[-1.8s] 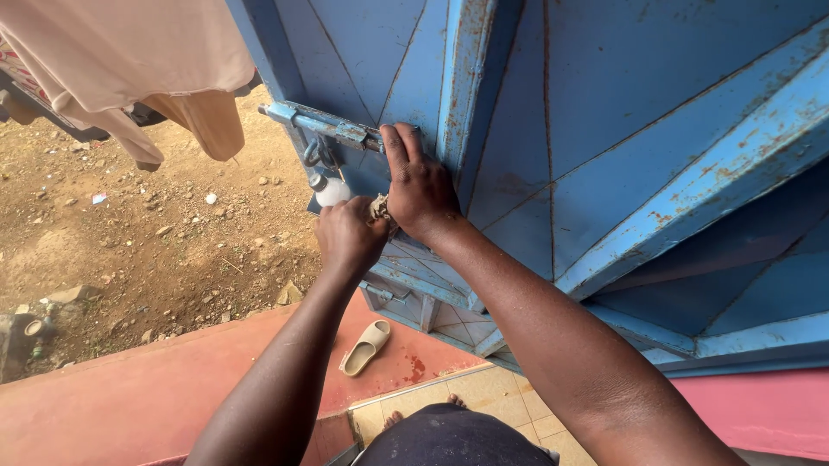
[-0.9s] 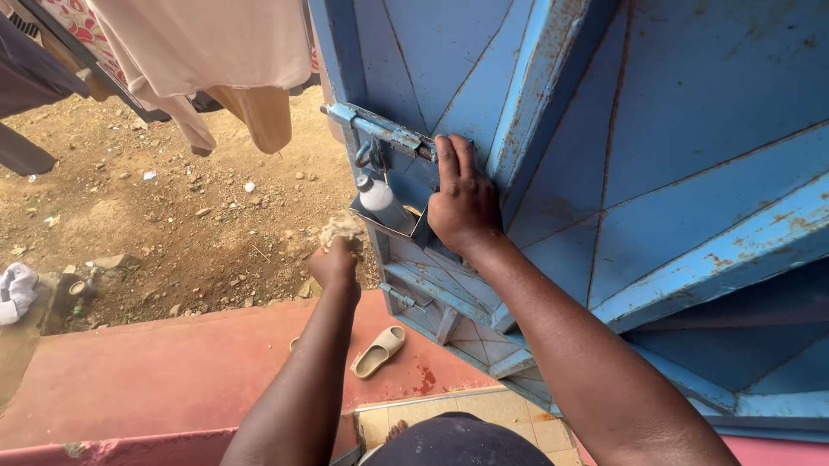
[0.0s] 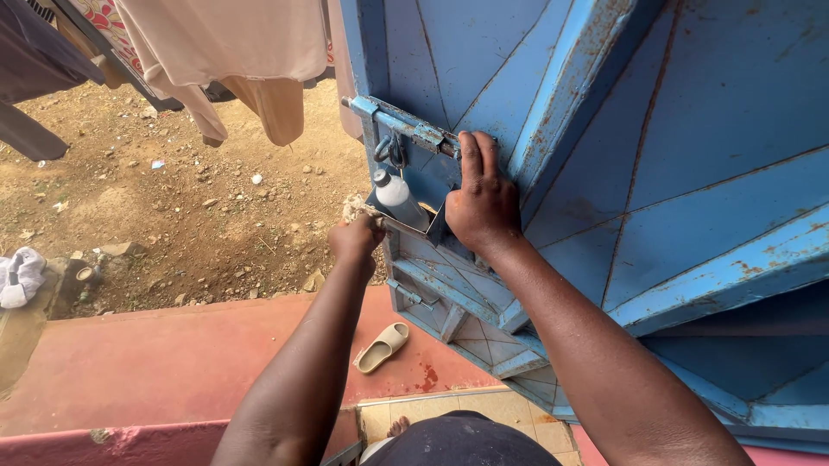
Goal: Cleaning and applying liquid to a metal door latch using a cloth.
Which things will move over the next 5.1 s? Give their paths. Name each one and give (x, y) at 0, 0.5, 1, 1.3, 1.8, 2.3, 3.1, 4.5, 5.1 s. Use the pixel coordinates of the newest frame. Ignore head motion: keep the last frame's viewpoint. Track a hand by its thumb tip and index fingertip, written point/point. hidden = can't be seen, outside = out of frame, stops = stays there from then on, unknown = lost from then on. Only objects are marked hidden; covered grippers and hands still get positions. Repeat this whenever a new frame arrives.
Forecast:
frayed beige cloth: (359, 210) (357, 221) (324, 224) (304, 226) (266, 233) (268, 237) (226, 287) (196, 299) (193, 296)
clear plastic bottle with grey cap: (395, 197) (395, 197) (397, 190) (396, 194) (401, 196) (395, 183) (300, 254) (331, 280) (323, 290)
left hand: (369, 217)/(369, 219) (365, 229)/(368, 226) (328, 232)/(330, 233) (300, 232)/(301, 232) (263, 241)/(268, 243) (267, 246)/(271, 248) (227, 295)/(232, 288) (197, 309)/(204, 296) (191, 311)/(195, 294)
right hand: (467, 187)/(466, 134) (462, 184)/(468, 135) (410, 198)/(411, 172) (403, 218)/(405, 184) (398, 215)/(397, 178) (384, 205)/(390, 167) (316, 256)/(303, 246) (327, 292)/(325, 270) (294, 318)/(316, 299)

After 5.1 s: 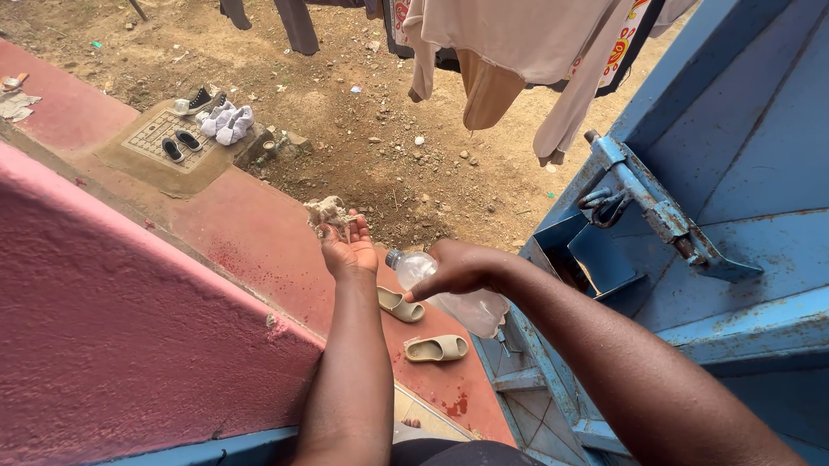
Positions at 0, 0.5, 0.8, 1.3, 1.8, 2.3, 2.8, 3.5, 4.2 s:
frayed beige cloth: (330, 214) (330, 215) (331, 215) (326, 221) (330, 228) (332, 226) (331, 228) (331, 230) (364, 223)
clear plastic bottle with grey cap: (451, 293) (446, 295) (449, 297) (451, 297) (446, 290) (441, 304) (443, 309) (446, 310) (556, 249)
left hand: (321, 225)/(332, 213) (325, 227)/(335, 210) (326, 226)/(336, 211) (323, 235)/(333, 217) (324, 237)/(333, 221) (326, 238)/(336, 222) (325, 241)/(335, 224) (325, 243)/(336, 227) (354, 231)/(366, 221)
right hand: (411, 300)/(433, 291) (413, 306)/(435, 292) (414, 307)/(430, 294) (415, 304)/(430, 294) (405, 290)/(423, 288) (404, 308)/(427, 300) (409, 312)/(429, 306) (413, 313)/(433, 307) (517, 268)/(546, 229)

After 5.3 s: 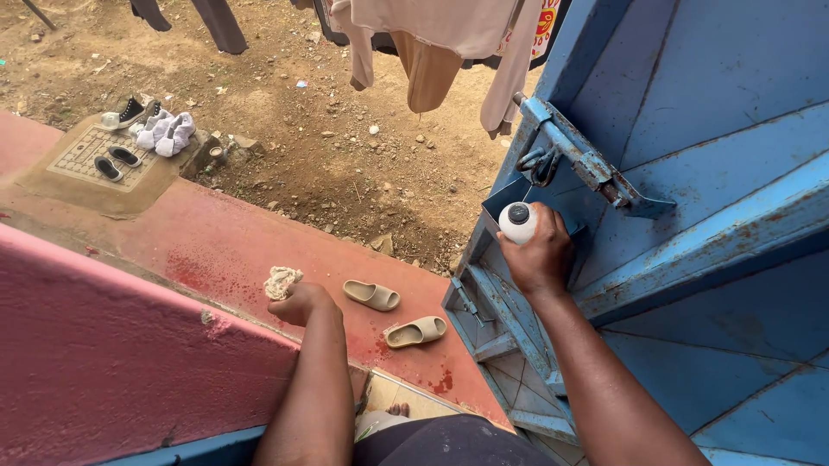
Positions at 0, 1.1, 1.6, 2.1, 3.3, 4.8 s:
frayed beige cloth: (281, 282) (310, 256) (513, 227) (694, 215) (815, 292) (765, 358)
clear plastic bottle with grey cap: (519, 223) (512, 214) (554, 229) stops
left hand: (290, 296)/(283, 304) (307, 265)/(301, 267) (520, 240)/(526, 239) (658, 178)/(655, 166) (653, 198)/(685, 181) unknown
right hand: (501, 236)/(527, 207) (494, 234)/(534, 202) (502, 263)/(531, 221) (700, 242)/(729, 203) (789, 325)/outside (768, 379)/(800, 366)

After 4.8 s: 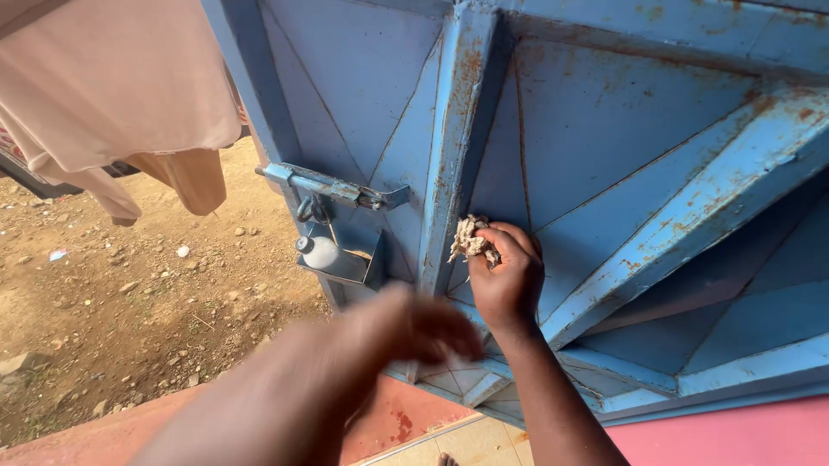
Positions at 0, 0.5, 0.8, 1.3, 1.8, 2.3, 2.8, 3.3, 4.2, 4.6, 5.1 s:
frayed beige cloth: (470, 239) (472, 221) (480, 214) (497, 211) (475, 217) (478, 216) (471, 224) (469, 237) (526, 221) (523, 228) (526, 228)
right hand: (480, 249)/(483, 232) (483, 235)/(483, 216) (491, 227)/(490, 208) (507, 226)/(507, 209) (496, 229)/(490, 211) (492, 226)/(489, 199) (482, 233)/(478, 209) (485, 244)/(482, 222) (527, 235)/(537, 218) (527, 246)/(532, 229) (531, 241)/(538, 229)

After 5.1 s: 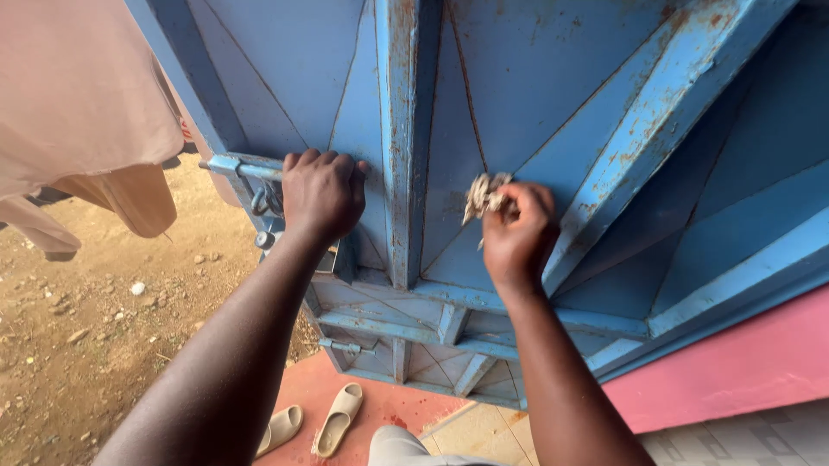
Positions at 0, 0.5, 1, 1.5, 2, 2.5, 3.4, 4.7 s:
frayed beige cloth: (487, 195) (480, 193) (478, 186) (470, 187) (463, 180) (450, 184) (450, 196) (447, 218)
left hand: (363, 166)/(347, 183) (362, 165)/(346, 182) (360, 164)/(346, 181) (359, 171)/(340, 186) (341, 175)/(330, 180) (342, 184)/(334, 186) (366, 176)/(353, 179) (365, 176)/(355, 176)
right hand: (494, 208)/(498, 194) (489, 207)/(491, 189) (484, 200)/(488, 181) (482, 192)/(486, 177) (476, 192)/(481, 172) (463, 199)/(467, 178) (461, 209)/(463, 192) (460, 223)/(461, 206)

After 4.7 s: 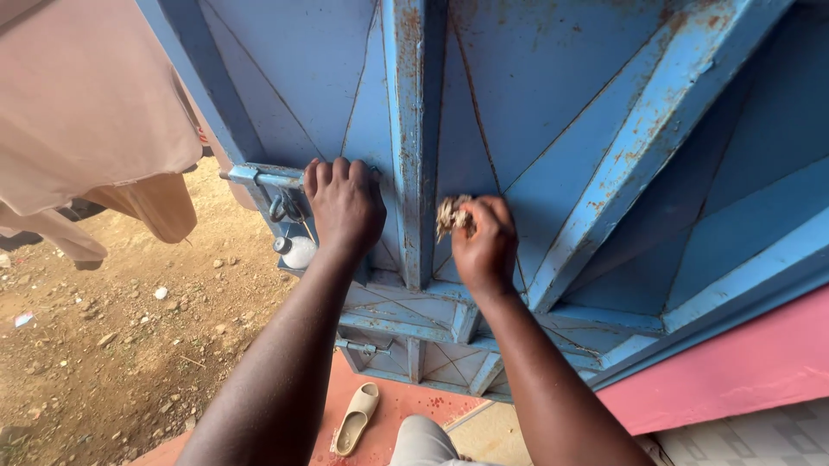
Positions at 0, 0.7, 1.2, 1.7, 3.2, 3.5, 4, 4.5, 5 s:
frayed beige cloth: (452, 216) (437, 185) (425, 205) (398, 181) (440, 189) (438, 208) (438, 193) (432, 217) (430, 217)
right hand: (466, 220)/(466, 203) (448, 206)/(450, 182) (433, 219)/(436, 198) (409, 199)/(407, 173) (445, 203)/(450, 182) (446, 215)/(449, 197) (446, 203)/(450, 185) (440, 223)/(444, 203) (422, 223)/(438, 206)

